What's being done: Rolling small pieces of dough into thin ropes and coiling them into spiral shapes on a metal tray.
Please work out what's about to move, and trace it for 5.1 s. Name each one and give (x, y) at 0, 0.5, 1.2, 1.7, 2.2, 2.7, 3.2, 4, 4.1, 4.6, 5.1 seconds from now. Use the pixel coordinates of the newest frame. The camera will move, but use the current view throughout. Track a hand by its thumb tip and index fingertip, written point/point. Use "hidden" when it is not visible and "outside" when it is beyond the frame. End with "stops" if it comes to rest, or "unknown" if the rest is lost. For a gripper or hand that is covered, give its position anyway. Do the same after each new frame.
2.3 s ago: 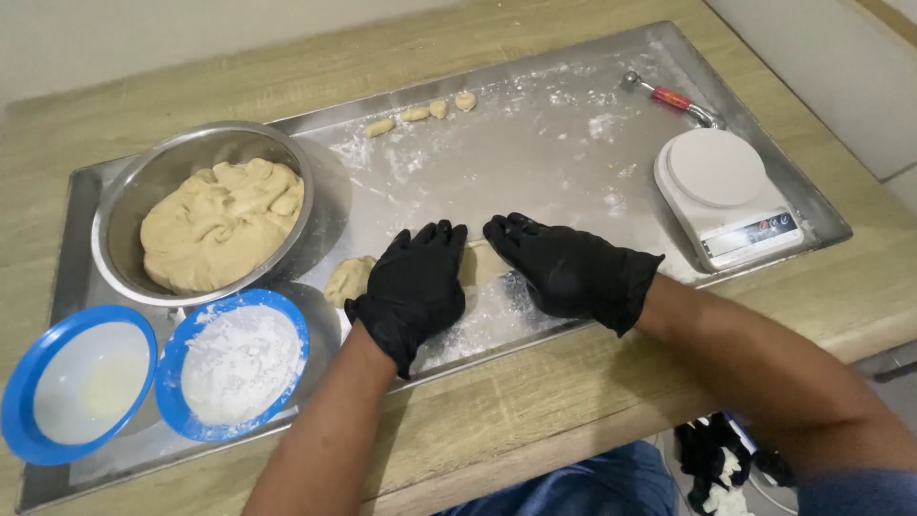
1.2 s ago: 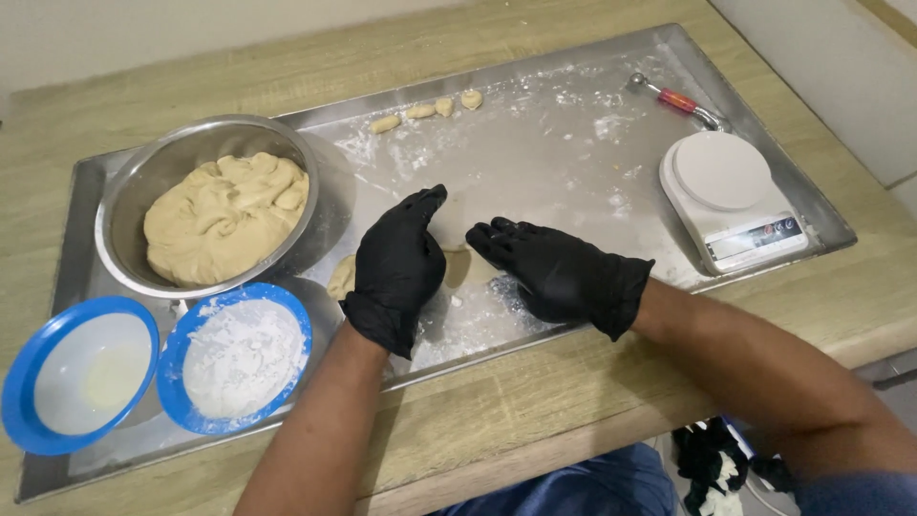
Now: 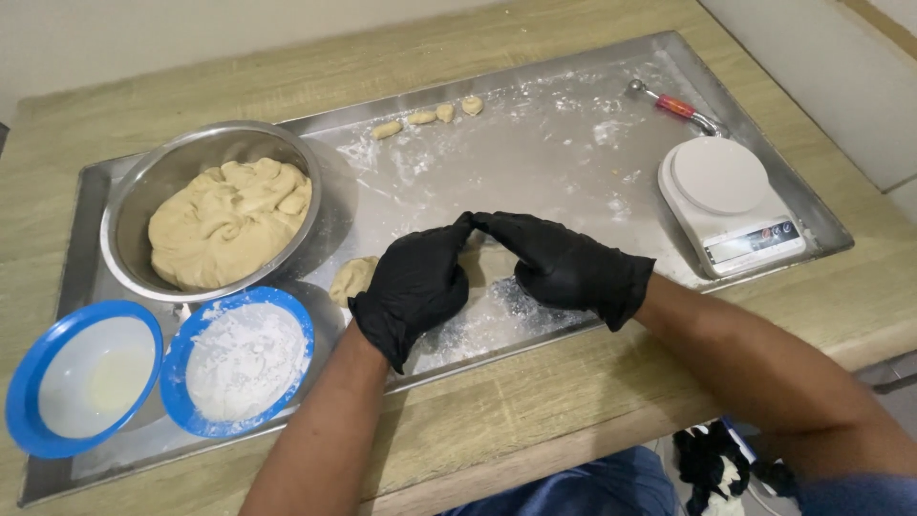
small dough piece (rope): (487, 241) (494, 239) (500, 250) (507, 248) (508, 248) (506, 249) (485, 256) (491, 259) (491, 258) (479, 262) (474, 267)
left hand: (461, 271)/(469, 222) (461, 271)/(472, 215) (476, 283)/(477, 207) (487, 284)/(485, 201) (489, 283)/(492, 200) (481, 276)/(482, 189) (461, 278)/(468, 217) (467, 282)/(477, 215) (472, 284)/(478, 235) (458, 276)/(467, 210) (454, 273)/(465, 209)
right hand: (513, 266)/(473, 215) (525, 257)/(478, 211) (527, 264)/(472, 231) (530, 257)/(489, 228) (532, 253)/(496, 224) (533, 249)/(498, 224) (527, 266)/(482, 231) (525, 270)/(483, 232) (524, 267)/(481, 232) (519, 282)/(473, 255) (525, 283)/(478, 255)

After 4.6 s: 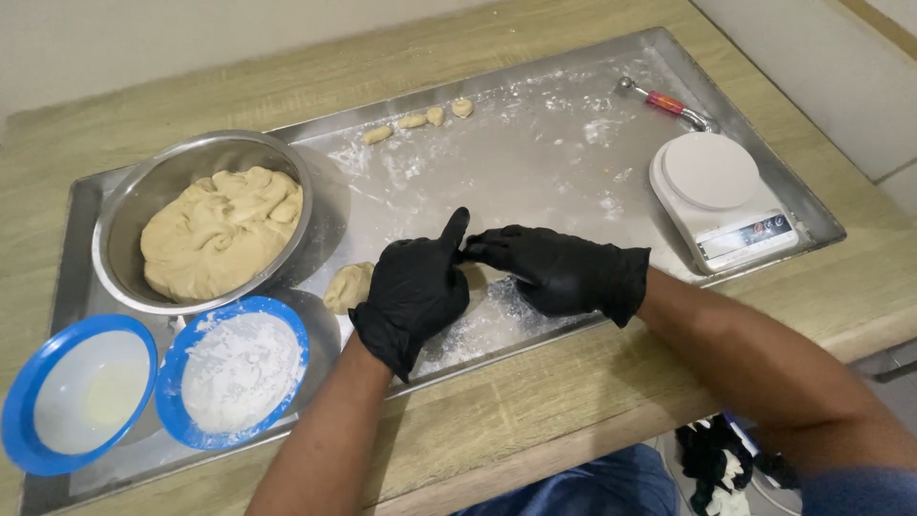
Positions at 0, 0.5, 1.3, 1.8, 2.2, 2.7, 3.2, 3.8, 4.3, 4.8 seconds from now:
left hand: (452, 279)/(458, 213) (447, 276)/(456, 211) (442, 284)/(455, 229) (453, 290)/(470, 225) (458, 290)/(468, 236) (452, 290)/(469, 229) (454, 283)/(464, 227) (457, 290)/(471, 229) (458, 290)/(461, 243) (446, 286)/(457, 212)
right hand: (512, 283)/(466, 257) (518, 283)/(470, 257) (529, 276)/(491, 243) (524, 292)/(475, 255) (516, 284)/(473, 236) (503, 293)/(460, 248) (508, 284)/(465, 247) (516, 278)/(476, 248) (531, 262)/(480, 236) (520, 262)/(461, 223)

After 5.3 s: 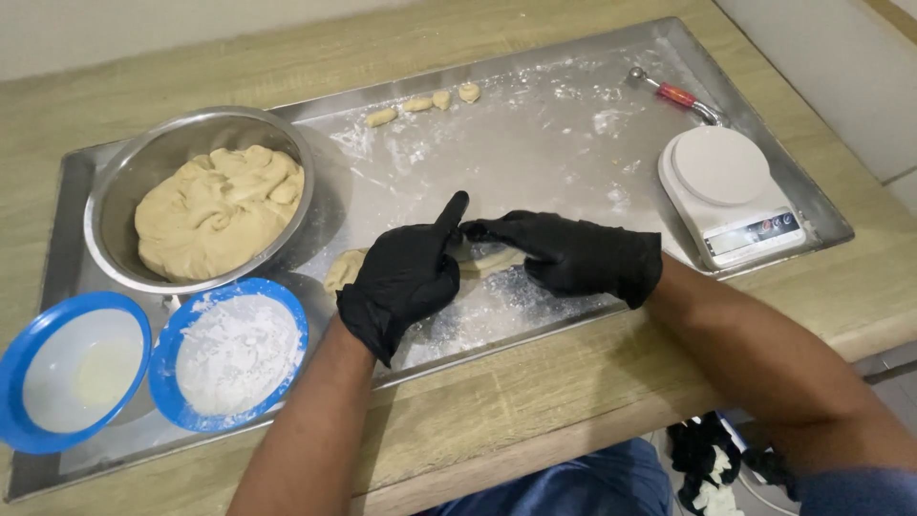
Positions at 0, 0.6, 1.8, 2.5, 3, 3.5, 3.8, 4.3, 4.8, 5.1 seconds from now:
small dough piece (rope): (484, 262) (486, 263) (479, 267) (471, 270) (481, 270) (476, 272) (478, 272) (474, 275) stops
left hand: (457, 268)/(459, 226) (455, 274)/(466, 214) (447, 274)/(459, 223) (434, 274)/(454, 225) (451, 283)/(472, 225) (454, 284)/(477, 224) (455, 283)/(477, 220) (453, 275)/(462, 223) (451, 281)/(458, 233) (445, 280)/(456, 222)
right hand: (518, 268)/(467, 223) (522, 266)/(471, 236) (517, 279)/(471, 236) (524, 288)/(477, 249) (534, 275)/(487, 249) (531, 285)/(477, 256) (528, 291)/(473, 251) (514, 290)/(460, 250) (513, 285)/(471, 246) (522, 283)/(469, 243)

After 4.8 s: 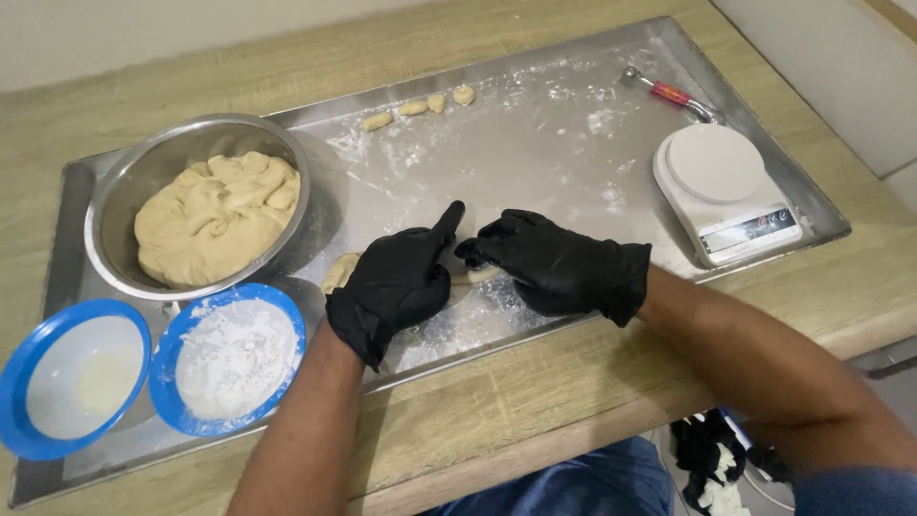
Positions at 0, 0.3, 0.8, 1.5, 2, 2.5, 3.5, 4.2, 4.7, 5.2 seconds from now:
left hand: (446, 283)/(453, 235) (441, 282)/(451, 224) (434, 281)/(449, 216) (441, 284)/(459, 223) (442, 276)/(463, 231) (440, 275)/(459, 229) (423, 266)/(420, 254) (436, 253)/(436, 240) (453, 254)/(419, 261) (457, 263)/(450, 261)
right hand: (508, 285)/(466, 248) (517, 283)/(464, 245) (511, 276)/(457, 233) (527, 259)/(486, 227) (528, 269)/(482, 240) (548, 266)/(511, 244) (526, 262)/(513, 231) (518, 240)/(511, 233) stops

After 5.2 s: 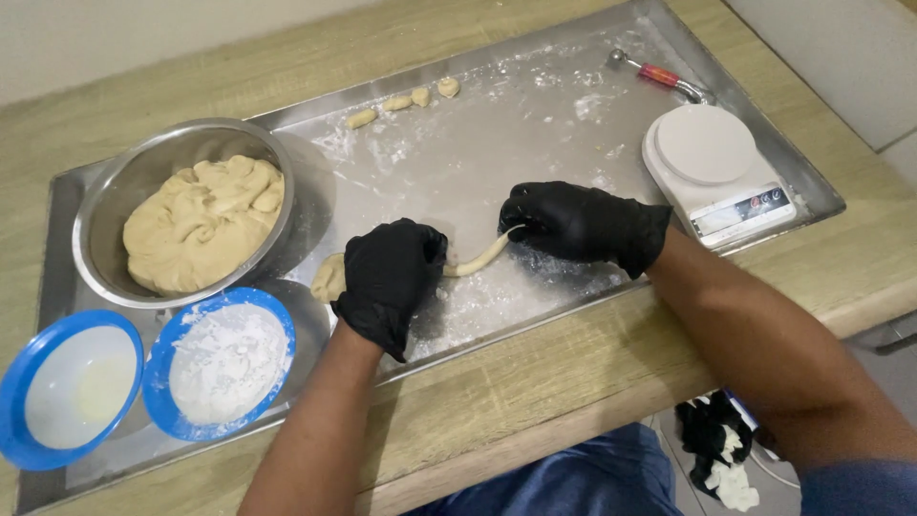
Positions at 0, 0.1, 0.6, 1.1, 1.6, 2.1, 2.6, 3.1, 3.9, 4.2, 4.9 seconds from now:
left hand: (446, 258)/(440, 257) (434, 256)/(440, 247) (435, 278)/(440, 253) (423, 281)/(421, 248) (426, 263)/(433, 256) (457, 287)/(434, 249) (449, 280)/(454, 258) (456, 280)/(436, 255) (464, 281)/(436, 257) (449, 275)/(448, 259) (473, 286)/(460, 251)

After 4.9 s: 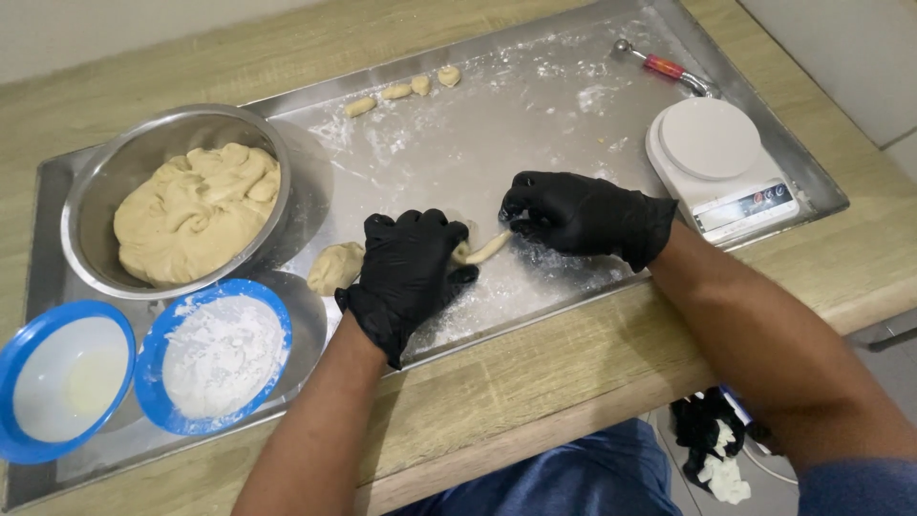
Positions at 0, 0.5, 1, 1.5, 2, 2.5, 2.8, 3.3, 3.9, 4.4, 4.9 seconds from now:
small dough piece (rope): (479, 254) (483, 253) (480, 253) (484, 251) (479, 252) (483, 250) (486, 249) (486, 249) (486, 247) (495, 244) (494, 242)
left hand: (473, 279)/(459, 244) (471, 270)/(481, 246) (480, 285)/(450, 246) (463, 275)/(465, 244) (481, 279)/(454, 239) (466, 271)/(466, 244) (474, 275)/(485, 223) (467, 273)/(464, 245) (475, 275)/(457, 230) (476, 269)/(481, 227) (471, 266)/(462, 248)

